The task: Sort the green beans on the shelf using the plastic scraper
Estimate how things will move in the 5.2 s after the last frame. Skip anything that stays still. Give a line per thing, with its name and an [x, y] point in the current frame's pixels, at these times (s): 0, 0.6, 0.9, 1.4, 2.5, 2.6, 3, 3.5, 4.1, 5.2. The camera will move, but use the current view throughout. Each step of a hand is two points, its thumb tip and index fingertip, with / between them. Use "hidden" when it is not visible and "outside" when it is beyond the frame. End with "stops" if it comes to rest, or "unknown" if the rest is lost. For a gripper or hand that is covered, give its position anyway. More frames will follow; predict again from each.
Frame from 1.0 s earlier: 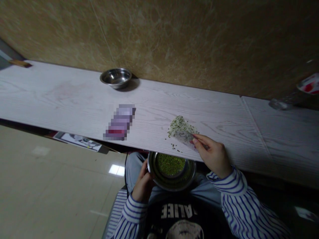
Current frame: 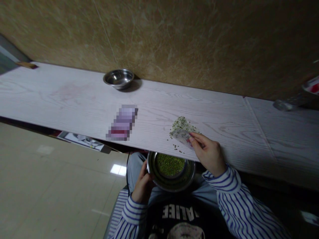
steel bowl of green beans: [171, 169] [169, 169] [165, 166] [160, 163] [171, 169] [170, 169] [161, 166] [154, 172] hidden [170, 176]
clear plastic scraper: [182, 137] [179, 136] [176, 136] [170, 138] [177, 146] [179, 145] [165, 150] [174, 145] [215, 144] [221, 138]
left hand: [155, 174]/[151, 157] [153, 174]/[150, 156] [149, 172]/[146, 156] [145, 170]/[143, 153] [155, 174]/[152, 156] [153, 175]/[150, 156] [145, 175]/[143, 155] [141, 185]/[138, 168] unknown
right hand: [191, 138]/[187, 133] [188, 137]/[184, 132] [186, 136]/[180, 132] [179, 135]/[172, 133] [187, 149]/[183, 143] [187, 147]/[184, 141] [176, 148]/[170, 144] [183, 145]/[178, 140] [226, 149]/[221, 141] [231, 142]/[227, 136]

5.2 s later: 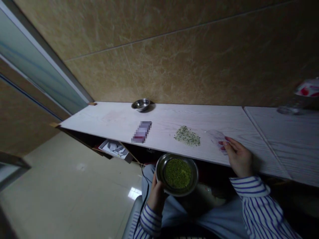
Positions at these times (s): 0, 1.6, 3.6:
clear plastic scraper: [216, 139] [213, 140] [189, 132]
pile of mixed rice and green beans: [187, 136] [187, 136] [182, 132]
left hand: [165, 181]/[160, 167] [165, 167]/[163, 159] [167, 171]/[165, 167]
right hand: [222, 141]/[222, 139] [214, 141]/[217, 137] [194, 129]/[189, 128]

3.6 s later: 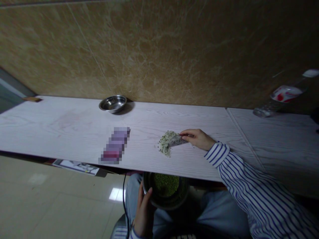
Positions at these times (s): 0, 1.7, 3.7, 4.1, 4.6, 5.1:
steel bowl of green beans: [166, 189] [169, 190] [171, 191] stops
clear plastic scraper: [176, 140] [185, 143] [194, 158] [204, 161] [194, 165] [192, 164]
left hand: [153, 194]/[150, 186] [152, 189]/[148, 178] [155, 191]/[149, 178] stops
right hand: [182, 137]/[177, 136] [187, 144]/[187, 141] [200, 159]/[197, 154] [211, 162]/[208, 157] [201, 168]/[199, 163] [200, 166]/[196, 161]

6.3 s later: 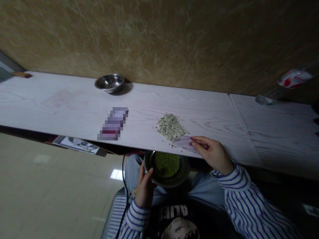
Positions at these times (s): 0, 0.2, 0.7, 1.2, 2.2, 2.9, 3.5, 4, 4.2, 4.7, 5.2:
steel bowl of green beans: [166, 167] [167, 167] [167, 168] [165, 167] [166, 166] [158, 165] [172, 176] [168, 172] [168, 171] [170, 171] [171, 171]
clear plastic scraper: [184, 143] [186, 143] [181, 143] [177, 141] [171, 148] [165, 149] [198, 138] [179, 141] [176, 133] [184, 123] [182, 127]
left hand: [152, 167]/[146, 157] [151, 167]/[146, 157] [152, 167]/[147, 157] [150, 166]/[145, 156] [151, 164]/[145, 154] [143, 166]/[138, 154] [154, 173]/[151, 161] [152, 169]/[149, 158] [151, 168]/[148, 157] [154, 167]/[150, 156] [154, 167]/[149, 156]
right hand: [192, 143]/[188, 139] [193, 144]/[190, 140] [190, 144]/[185, 140] [184, 142]/[180, 137] [179, 146]/[173, 142] [173, 147]/[168, 144] [205, 138]/[203, 133] [187, 140]/[181, 137] [185, 132]/[179, 129] [191, 122]/[187, 119] [187, 126]/[184, 123]

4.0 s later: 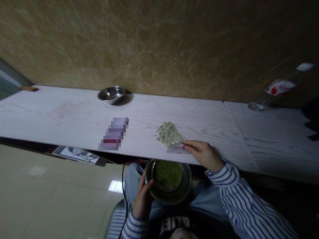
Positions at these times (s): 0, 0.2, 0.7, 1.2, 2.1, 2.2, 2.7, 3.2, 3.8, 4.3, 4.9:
clear plastic scraper: [177, 148] [174, 140] [182, 131] [180, 134] [187, 147] [187, 149] [188, 146] [183, 149] [187, 146] [184, 145] [182, 146]
right hand: [185, 147]/[180, 144] [183, 139]/[177, 137] [188, 129]/[184, 126] [185, 134]/[182, 131] [192, 145]/[189, 142] [194, 147]/[190, 144] [193, 144]/[189, 141] [191, 148]/[186, 145] [194, 146]/[190, 143] [190, 145]/[187, 141] [189, 145]/[186, 141]

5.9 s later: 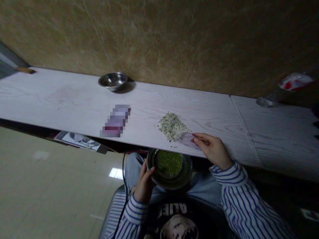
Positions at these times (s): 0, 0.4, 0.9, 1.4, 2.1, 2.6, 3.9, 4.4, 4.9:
clear plastic scraper: [188, 139] [186, 139] [182, 138] [180, 137] [176, 138] [174, 141] [177, 133] [177, 115] [176, 105]
left hand: [154, 166]/[150, 155] [154, 166]/[149, 155] [152, 166]/[148, 156] [151, 165]/[148, 155] [149, 165]/[146, 154] [151, 165]/[147, 153] [153, 167]/[149, 156] [151, 167]/[148, 156] [146, 166]/[144, 155]
right hand: [193, 138]/[190, 136] [192, 139]/[188, 135] [188, 138]/[185, 134] [188, 137]/[184, 133] [184, 137]/[180, 133] [182, 141]/[178, 137] [185, 132]/[180, 128] [184, 113]/[180, 109] [177, 103]/[176, 102]

